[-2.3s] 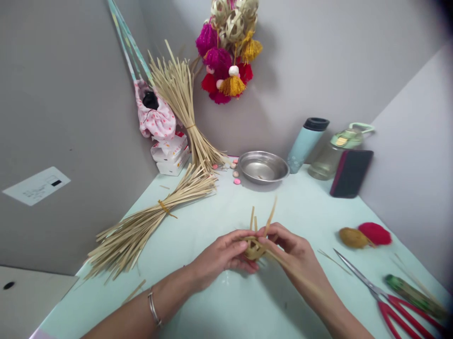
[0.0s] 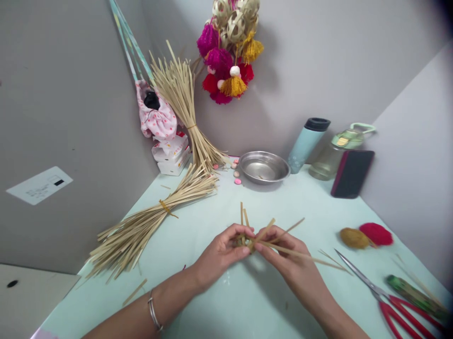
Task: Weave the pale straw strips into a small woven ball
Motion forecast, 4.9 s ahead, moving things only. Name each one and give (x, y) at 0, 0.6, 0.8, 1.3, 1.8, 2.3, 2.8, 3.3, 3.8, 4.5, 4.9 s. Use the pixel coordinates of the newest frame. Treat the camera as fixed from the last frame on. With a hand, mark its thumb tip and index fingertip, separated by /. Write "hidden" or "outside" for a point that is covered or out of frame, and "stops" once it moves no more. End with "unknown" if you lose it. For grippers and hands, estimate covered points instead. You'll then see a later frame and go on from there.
left hand: (253, 250)/(255, 238) (256, 257)/(244, 250) (256, 259)/(249, 255) (255, 251)/(246, 235) (252, 247)/(252, 230) (252, 249)/(249, 228) (247, 239)/(248, 227) (252, 252)/(252, 231) (252, 249)/(255, 228) (254, 255)/(257, 233) (254, 254)/(257, 233)
right hand: (255, 243)/(257, 245) (253, 242)/(256, 247) (256, 240)/(258, 247) (255, 245)/(259, 255) (268, 239)/(257, 247) (261, 243)/(258, 249) (252, 248)/(256, 263) (250, 255)/(258, 273) (255, 255)/(266, 271) (256, 250)/(265, 267) (257, 257)/(272, 274)

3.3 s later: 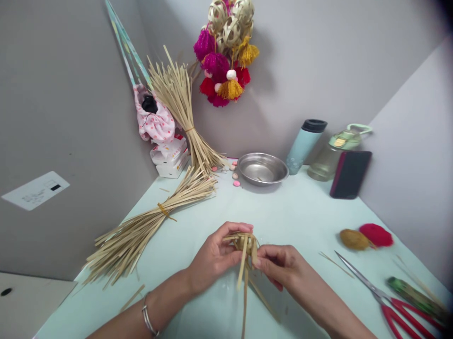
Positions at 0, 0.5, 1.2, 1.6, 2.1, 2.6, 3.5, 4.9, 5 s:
left hand: (250, 256)/(250, 233) (250, 253)/(253, 231) (252, 258)/(255, 236) (252, 258)/(255, 236) (254, 261)/(258, 238) (251, 254)/(250, 234) (252, 258)/(249, 236) (255, 263)/(253, 239) (255, 265)/(253, 241)
right hand: (249, 258)/(257, 277) (253, 259)/(265, 275) (254, 254)/(264, 270) (255, 261)/(270, 278) (258, 265)/(275, 280) (253, 253)/(257, 265) (254, 260)/(262, 271) (254, 254)/(268, 275) (254, 255)/(269, 276)

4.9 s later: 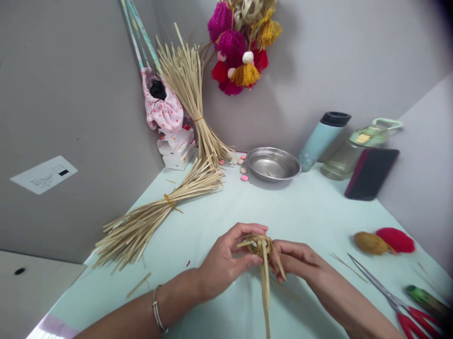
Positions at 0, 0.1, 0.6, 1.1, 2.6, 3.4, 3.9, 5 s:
left hand: (267, 262)/(265, 237) (266, 264)/(265, 239) (263, 261)/(260, 237) (263, 260)/(260, 236) (266, 264)/(262, 241) (264, 258)/(257, 233) (265, 252)/(266, 238) (252, 234)/(257, 243)
right hand: (266, 253)/(281, 275) (267, 253)/(282, 276) (265, 245)/(277, 268) (269, 245)/(278, 265) (265, 249)/(280, 269) (269, 240)/(272, 254) (283, 229)/(278, 232) (276, 247)/(268, 239)

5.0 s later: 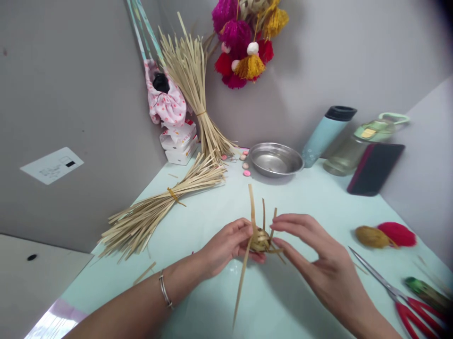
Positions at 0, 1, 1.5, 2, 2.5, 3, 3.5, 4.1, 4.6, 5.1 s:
left hand: (255, 226)/(259, 234) (256, 226)/(257, 233) (255, 225)/(252, 228) (260, 233)/(256, 225) (261, 237)/(261, 224) (257, 229)/(257, 225) (263, 241)/(260, 226) (259, 240)/(262, 226) (259, 239)/(261, 226) (261, 237)/(258, 223)
right hand: (279, 237)/(271, 230) (280, 236)/(271, 231) (263, 255)/(258, 227) (267, 236)/(269, 221) (265, 235)/(262, 227) (267, 233)/(262, 222) (262, 238)/(259, 222) (263, 241)/(260, 219) (262, 239)/(262, 213) (260, 245)/(272, 201)

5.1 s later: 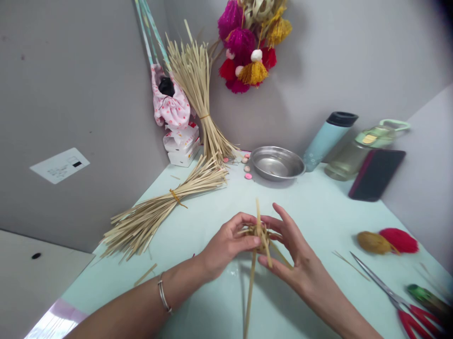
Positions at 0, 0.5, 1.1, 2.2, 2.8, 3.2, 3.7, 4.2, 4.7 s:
small woven straw ball: (259, 236) (263, 245) (258, 236) (251, 225) (251, 226) (253, 227) (254, 228) (255, 229) (256, 234)
left hand: (264, 240)/(260, 226) (274, 261)/(270, 232) (269, 245)/(261, 224) (259, 231)/(252, 214) (260, 234)/(253, 215) (263, 238)/(255, 217) (266, 240)/(253, 217) (261, 235)/(258, 218) (256, 231)/(257, 221)
right hand: (263, 248)/(274, 205) (282, 240)/(281, 251) (292, 238)/(285, 227) (261, 251)/(267, 264) (262, 241)/(274, 267) (264, 243)/(273, 266) (266, 241)/(278, 267) (265, 241)/(265, 252) (266, 243)/(260, 250)

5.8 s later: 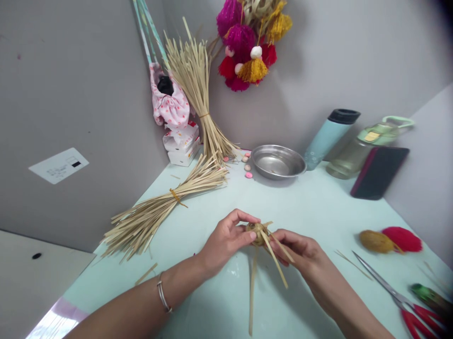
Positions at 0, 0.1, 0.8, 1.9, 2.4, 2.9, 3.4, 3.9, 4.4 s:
small woven straw ball: (259, 234) (259, 235) (258, 232) (260, 243) (271, 262) (275, 261) (269, 242) (265, 237) (264, 238)
left hand: (259, 235)/(258, 223) (261, 236)/(259, 224) (261, 234)/(254, 221) (262, 234)/(261, 230) (275, 256)/(273, 247) (280, 258)/(276, 247) (278, 261)/(271, 231) (274, 254)/(263, 228) (273, 254)/(262, 229)
right hand: (267, 239)/(272, 256) (266, 241)/(271, 256) (268, 238)/(271, 243) (280, 237)/(280, 240) (276, 234)/(279, 242) (280, 229)/(281, 237) (286, 240)/(284, 249) (277, 243)/(277, 253) (274, 247)/(284, 257)

